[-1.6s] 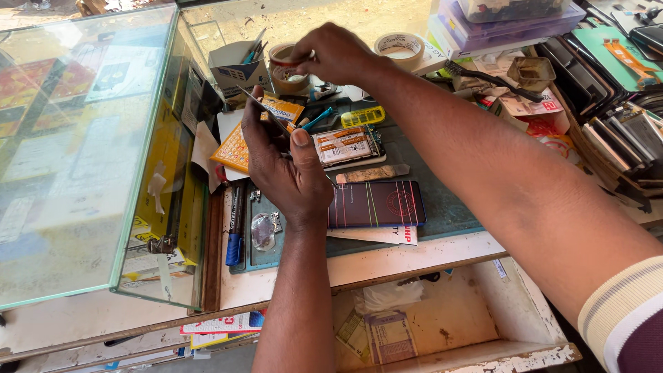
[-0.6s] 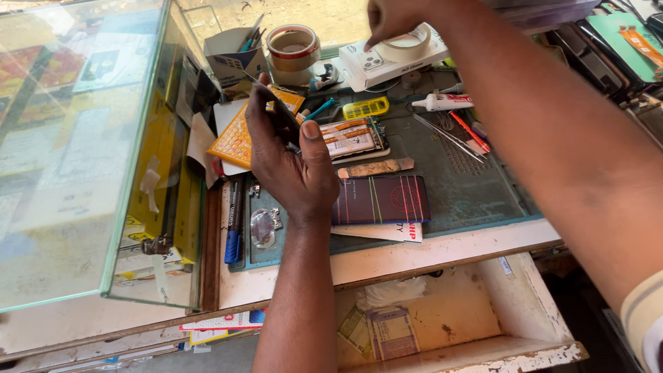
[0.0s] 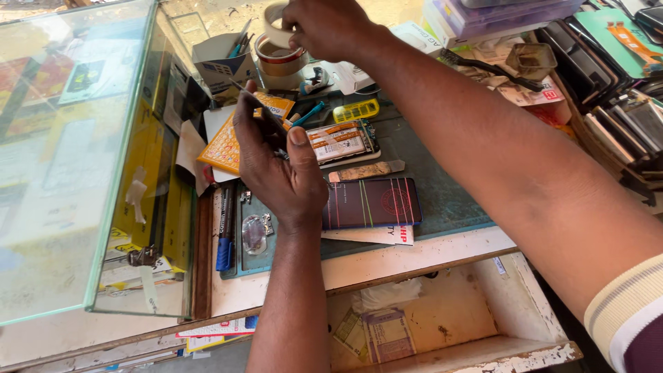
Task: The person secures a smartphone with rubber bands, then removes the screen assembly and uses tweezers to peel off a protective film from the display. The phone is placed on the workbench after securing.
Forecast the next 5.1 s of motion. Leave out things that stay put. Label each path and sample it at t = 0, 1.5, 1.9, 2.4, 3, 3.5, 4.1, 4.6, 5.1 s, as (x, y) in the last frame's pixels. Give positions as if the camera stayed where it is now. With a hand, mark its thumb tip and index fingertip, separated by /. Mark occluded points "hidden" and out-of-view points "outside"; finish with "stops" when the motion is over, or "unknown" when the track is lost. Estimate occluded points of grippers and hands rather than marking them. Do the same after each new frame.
phone display panel with flex cable: (267, 114) (267, 112) (271, 113) (266, 114) (246, 119) (263, 122) (269, 116) (307, 137) (334, 158)
smartphone wrapped in rubber bands: (370, 203) (370, 203) (370, 203) (370, 203) (386, 183) (391, 51) (392, 43) stops
metal tweezers: (441, 146) (441, 146) (441, 146) (441, 146) (441, 146) (441, 146) (441, 146) (441, 146) (458, 149)
white AG Glass box: (409, 44) (376, 43) (374, 60) (383, 63) stops
cream masking tape roll: (284, 23) (278, 35) stops
left hand: (293, 124)/(250, 91) (297, 121)/(261, 95) (297, 121)/(259, 94) (294, 120)/(252, 94) (269, 127)/(238, 97) (285, 125)/(248, 96) (295, 119)/(258, 93) (284, 125)/(320, 82) (302, 131)/(370, 104)
right hand: (300, 43)/(298, 27) (390, 54)/(380, 31) (392, 78)/(384, 48) (374, 172)/(374, 136) (408, 212)/(385, 157) (407, 87)/(404, 35) (395, 73)/(389, 14) (446, 149)/(432, 131) (453, 145)/(462, 137)

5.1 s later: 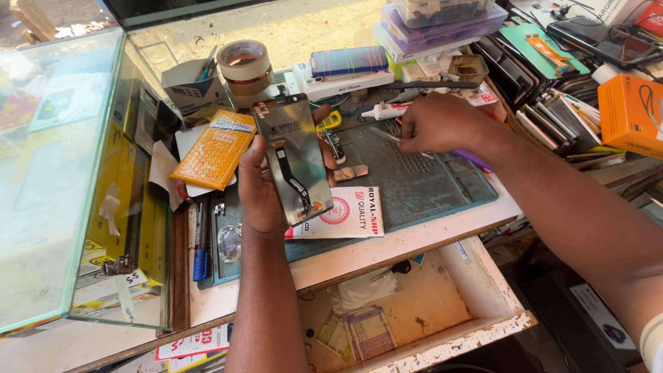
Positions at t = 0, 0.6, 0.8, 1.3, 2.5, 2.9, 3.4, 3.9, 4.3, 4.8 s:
phone display panel with flex cable: (293, 159) (312, 152) (316, 154) (340, 170) (343, 168) (341, 170) (345, 176) (344, 175) (344, 171) (345, 165)
metal tweezers: (399, 141) (354, 43) (362, 18) (380, 56) (363, 74) (378, 37) (367, 59) (359, 65) (367, 71) (369, 67)
left hand: (260, 134)/(322, 110) (274, 116)/(329, 110) (290, 126)/(332, 112) (329, 159)/(351, 142) (323, 139)/(325, 131) (311, 126)/(319, 130) (310, 128)/(322, 134) (308, 128)/(320, 133) (305, 125)/(317, 128) (324, 133)/(326, 133)
right hand: (406, 145)/(414, 137) (374, 67)/(361, 56) (370, 84)/(357, 71) (351, 133)/(347, 100) (349, 121)/(348, 130) (375, 80)/(356, 98) (361, 102)/(356, 95) (357, 105)/(346, 100) (350, 116)/(345, 100) (350, 108)/(349, 96)

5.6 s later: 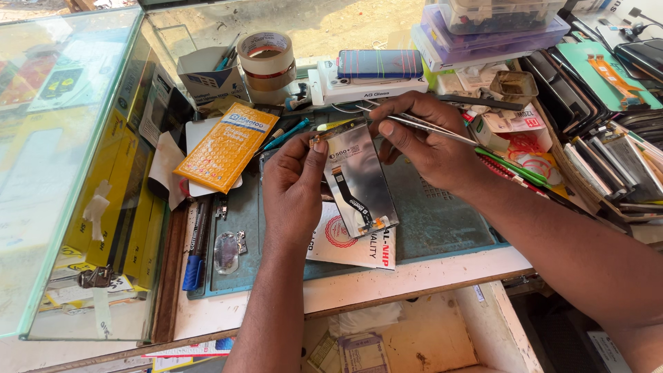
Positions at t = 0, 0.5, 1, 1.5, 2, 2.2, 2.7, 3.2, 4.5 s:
phone display panel with flex cable: (358, 179) (356, 177) (357, 179) (353, 180) (343, 187) (340, 189) (341, 196) (343, 198) (344, 205)
metal tweezers: (420, 123) (420, 127) (425, 131) (427, 125) (436, 120) (435, 125) (429, 146) stops
left hand: (322, 143)/(331, 138) (329, 143)/(333, 135) (347, 150)/(347, 146) (356, 156)/(347, 140) (342, 151)/(331, 129) (338, 150)/(330, 135) (332, 152)/(333, 147) (335, 153)/(339, 149) (334, 157)/(333, 155)
right hand: (385, 129)/(376, 118) (379, 150)/(382, 129) (382, 154)/(388, 133) (385, 137)/(393, 126) (403, 123)/(383, 98) (400, 128)/(385, 105) (386, 147)/(381, 134) (382, 154)/(379, 143) (382, 155)/(382, 146)

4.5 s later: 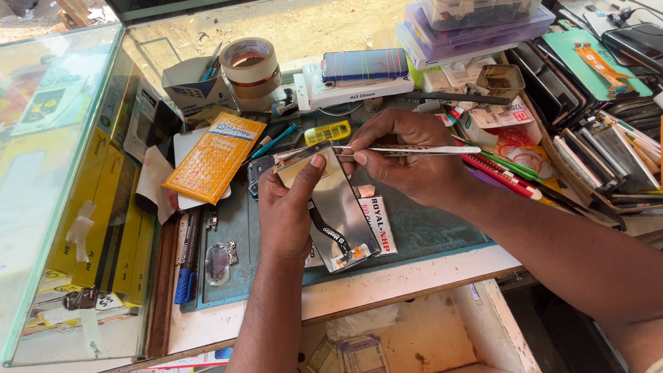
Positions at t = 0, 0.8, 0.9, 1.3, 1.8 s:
phone display panel with flex cable: (330, 209) (326, 209) (326, 210) (313, 212) (319, 252)
metal tweezers: (408, 150) (410, 157) (408, 156) (397, 147) (406, 182)
left hand: (318, 162)/(317, 160) (311, 163)/(312, 158) (314, 163)/(315, 159) (303, 165)/(300, 156) (353, 238)/(329, 196)
right hand: (363, 158)/(361, 149) (364, 167)/(363, 156) (367, 158)/(366, 148) (390, 187)/(426, 170) (402, 191)/(424, 173)

